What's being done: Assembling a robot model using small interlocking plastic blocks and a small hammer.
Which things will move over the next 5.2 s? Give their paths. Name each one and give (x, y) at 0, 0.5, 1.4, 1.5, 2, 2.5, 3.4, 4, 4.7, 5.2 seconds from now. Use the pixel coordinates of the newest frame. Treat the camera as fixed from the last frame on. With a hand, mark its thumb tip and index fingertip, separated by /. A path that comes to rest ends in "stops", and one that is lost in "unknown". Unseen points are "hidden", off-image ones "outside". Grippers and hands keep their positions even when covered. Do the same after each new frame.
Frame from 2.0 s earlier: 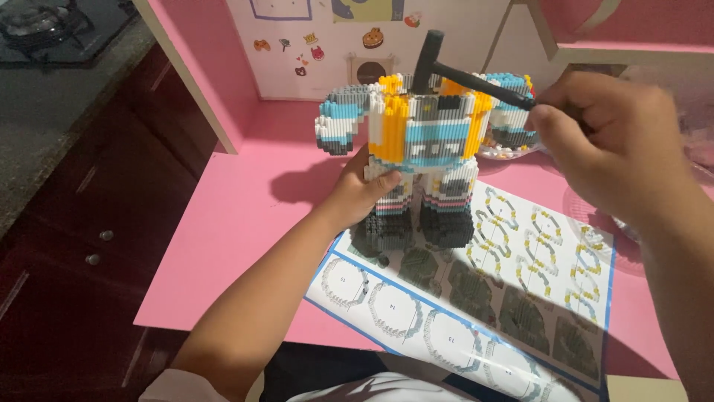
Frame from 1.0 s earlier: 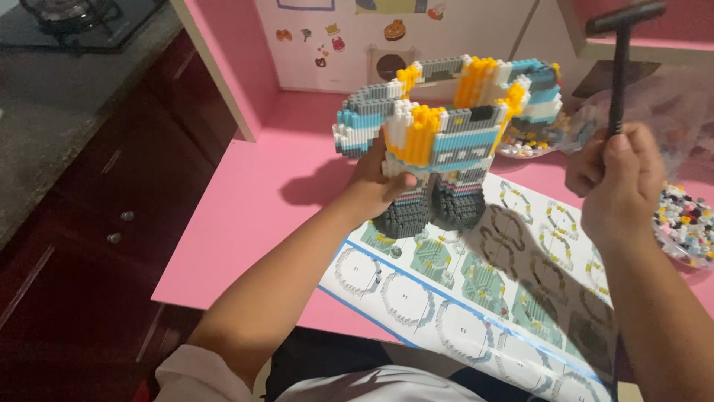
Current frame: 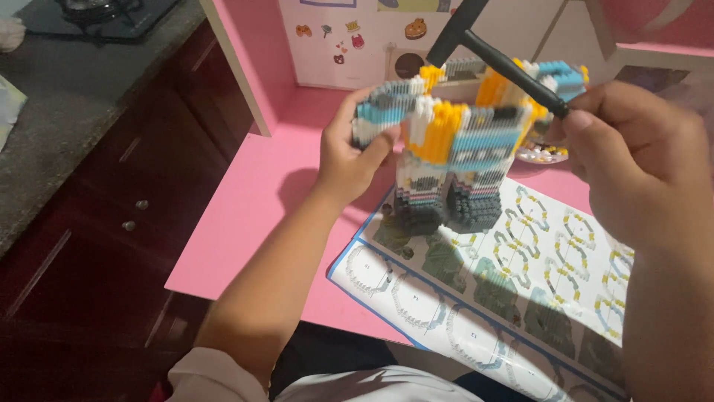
block robot model: (463, 140) (453, 128) (451, 129) (451, 129) (452, 131) (457, 131) (461, 132) (460, 135) (449, 137) (443, 148)
small black hammer: (502, 65) (490, 16) (462, 19) (446, 56) (443, 17) (549, 7) (625, 66) (654, 72) (643, 70) (680, 55)
left hand: (397, 130)/(384, 95) (389, 107)/(369, 80) (387, 104)/(377, 90) (388, 104)/(376, 84) (389, 105)/(379, 86) (388, 102)/(383, 91) (345, 103)/(372, 80) (387, 106)/(373, 69) (571, 165)/(546, 161) (548, 151)/(549, 157)
right hand: (576, 114)/(553, 139) (524, 48)/(524, 71) (515, 56)/(512, 72) (505, 77)/(505, 105) (498, 59)/(500, 84) (575, 34)/(553, 55) (594, 118)/(576, 117) (559, 136)/(607, 148) (558, 140)/(612, 149) (695, 103)/(629, 117)

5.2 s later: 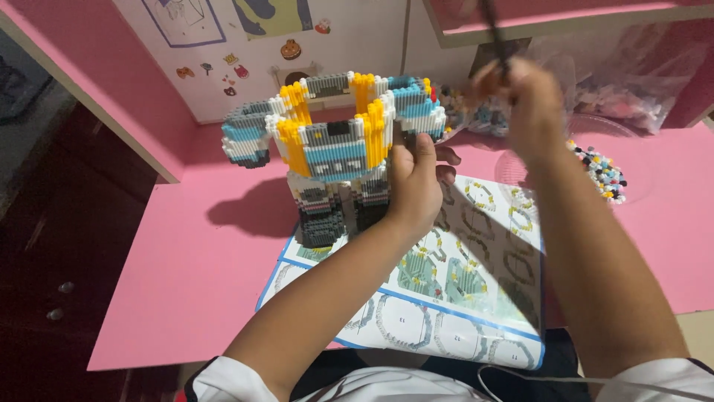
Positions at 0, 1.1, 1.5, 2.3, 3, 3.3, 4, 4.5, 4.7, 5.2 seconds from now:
block robot model: (335, 154) (332, 154) (334, 157) (336, 157) (338, 153) (343, 149) (341, 130) (335, 131) (338, 134) (341, 138)
small black hammer: (493, 31) (479, 24) (457, 79) (472, 61) (476, 61) (482, 62) (483, 80) (481, 108) (489, 121) (414, 160)
left hand: (424, 135)/(429, 140) (423, 133)/(433, 132) (426, 136)/(419, 116) (428, 134)/(432, 151) (472, 226)/(460, 228) (248, 179)/(216, 142) (319, 198)/(315, 173) (320, 187)/(313, 169) (325, 190)/(318, 171) (329, 197)/(327, 167)
right hand: (515, 69)/(477, 91) (534, 89)/(533, 120) (518, 105)/(535, 137) (545, 98)/(570, 133) (432, 130)/(473, 138) (437, 126)/(470, 137) (481, 130)/(454, 143) (440, 149)/(447, 144) (438, 152)/(439, 133) (388, 203)/(385, 175)

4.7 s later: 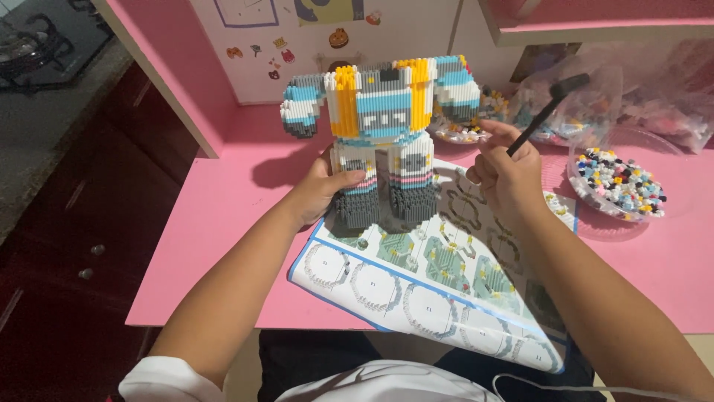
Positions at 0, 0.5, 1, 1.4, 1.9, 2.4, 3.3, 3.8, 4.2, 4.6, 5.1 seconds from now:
block robot model: (380, 121) (385, 124) (393, 121) (393, 122) (399, 130) (407, 130) (351, 86) (386, 95) (433, 140) (434, 126) (437, 125)
small black hammer: (539, 117) (456, 152) (472, 146) (477, 144) (461, 146) (460, 155) (486, 206) (422, 234) stops
block robot leg with dark foot: (356, 185) (356, 187) (364, 190) (365, 194) (368, 195) (372, 197) (344, 183) (363, 188) (393, 210) stops
left hand: (362, 174)/(356, 156) (366, 180)/(366, 153) (375, 179)/(375, 150) (358, 139)/(375, 132) (347, 160)/(363, 139) (351, 153)/(354, 146) (298, 117)/(344, 130) (326, 121)/(374, 135) (402, 171)/(400, 160) (397, 163)/(392, 154) (400, 167)/(398, 153)
right hand: (481, 145)/(484, 127) (425, 192)/(424, 164) (438, 187)/(439, 166) (438, 187)/(438, 165) (436, 195)/(443, 176) (433, 194)/(459, 187) (497, 197)/(503, 202) (466, 179)/(455, 178) (454, 189)/(448, 171) (454, 179)/(445, 162) (464, 178)/(452, 181)

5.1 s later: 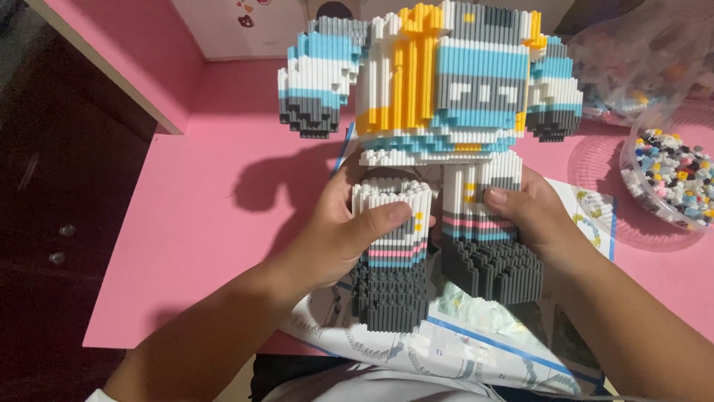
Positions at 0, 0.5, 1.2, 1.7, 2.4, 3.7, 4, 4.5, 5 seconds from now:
block robot model: (452, 106) (467, 95) (446, 136) (448, 132) (469, 94) (496, 120) (491, 129) (486, 126) (469, 105)
block robot leg with dark foot: (392, 255) (390, 255) (391, 250) (393, 255) (325, 153) (336, 146) stops
left hand: (402, 211)/(397, 156) (404, 215)/(393, 156) (408, 203)/(383, 160) (414, 210)/(395, 157) (294, 104)/(306, 117) (423, 177)/(446, 189) (416, 182)/(437, 202) (420, 176)/(439, 188) (409, 159)/(407, 164)
right hand: (487, 190)/(467, 181) (512, 188)/(448, 205) (476, 219)/(462, 168) (480, 219)/(460, 170) (542, 186)/(457, 212) (522, 239)/(465, 182) (514, 250)/(456, 194) (510, 247)/(458, 171) (502, 220)/(455, 176)

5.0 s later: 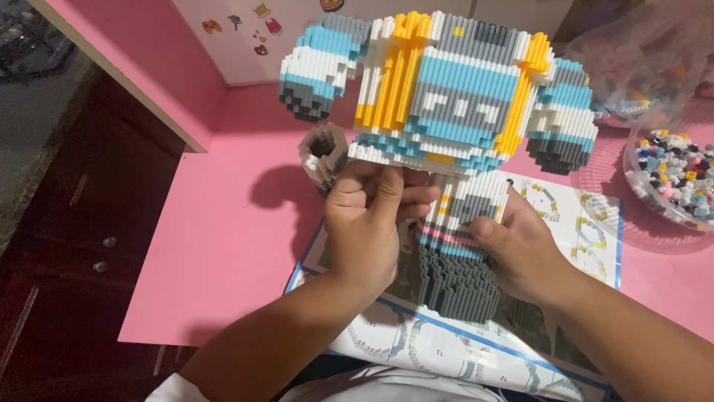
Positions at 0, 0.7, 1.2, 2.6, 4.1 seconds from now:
block robot model: (446, 117) (453, 136) (482, 104) (390, 114) (395, 124)
block robot leg with dark foot: (324, 157) (324, 157) (324, 157) (355, 194) (356, 197)
left hand: (393, 168)/(393, 173) (398, 185)/(403, 181) (373, 171)/(399, 172) (366, 187)/(343, 128) (369, 176)/(338, 114)
right hand: (479, 222)/(444, 183) (474, 242)/(445, 178) (493, 207)/(473, 174) (429, 164)/(435, 118) (417, 165)/(410, 108)

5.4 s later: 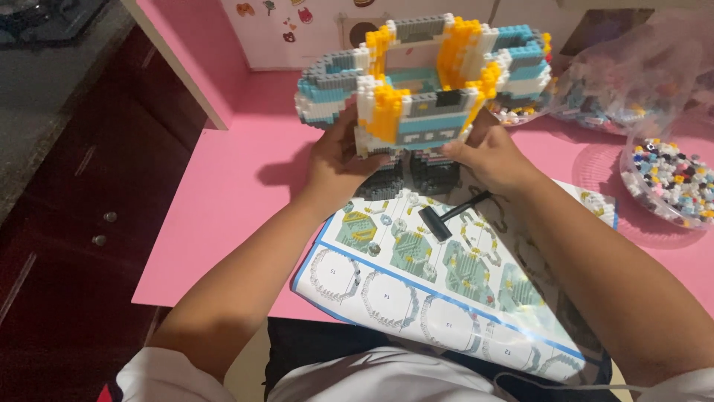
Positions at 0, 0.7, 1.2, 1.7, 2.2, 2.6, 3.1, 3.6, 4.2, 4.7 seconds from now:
block robot model: (426, 112) (444, 108) (446, 108) (442, 107) (437, 108) (433, 107) (432, 108) (429, 107) (428, 111) (424, 96)
left hand: (400, 157)/(369, 100) (395, 161)/(369, 114) (402, 162)/(381, 127) (392, 157)/(379, 120) (382, 137)/(380, 113) (379, 132)/(378, 106) (383, 132)/(386, 105) (385, 136)/(384, 110) (384, 144)/(380, 115) (385, 130)/(383, 113)
right hand: (441, 151)/(438, 119) (452, 147)/(445, 119) (449, 144)/(440, 120) (450, 147)/(442, 121) (456, 152)/(448, 102) (468, 135)/(452, 102) (469, 129)/(454, 99) (457, 131)/(445, 92) (460, 131)/(452, 96) (465, 128)/(459, 111)

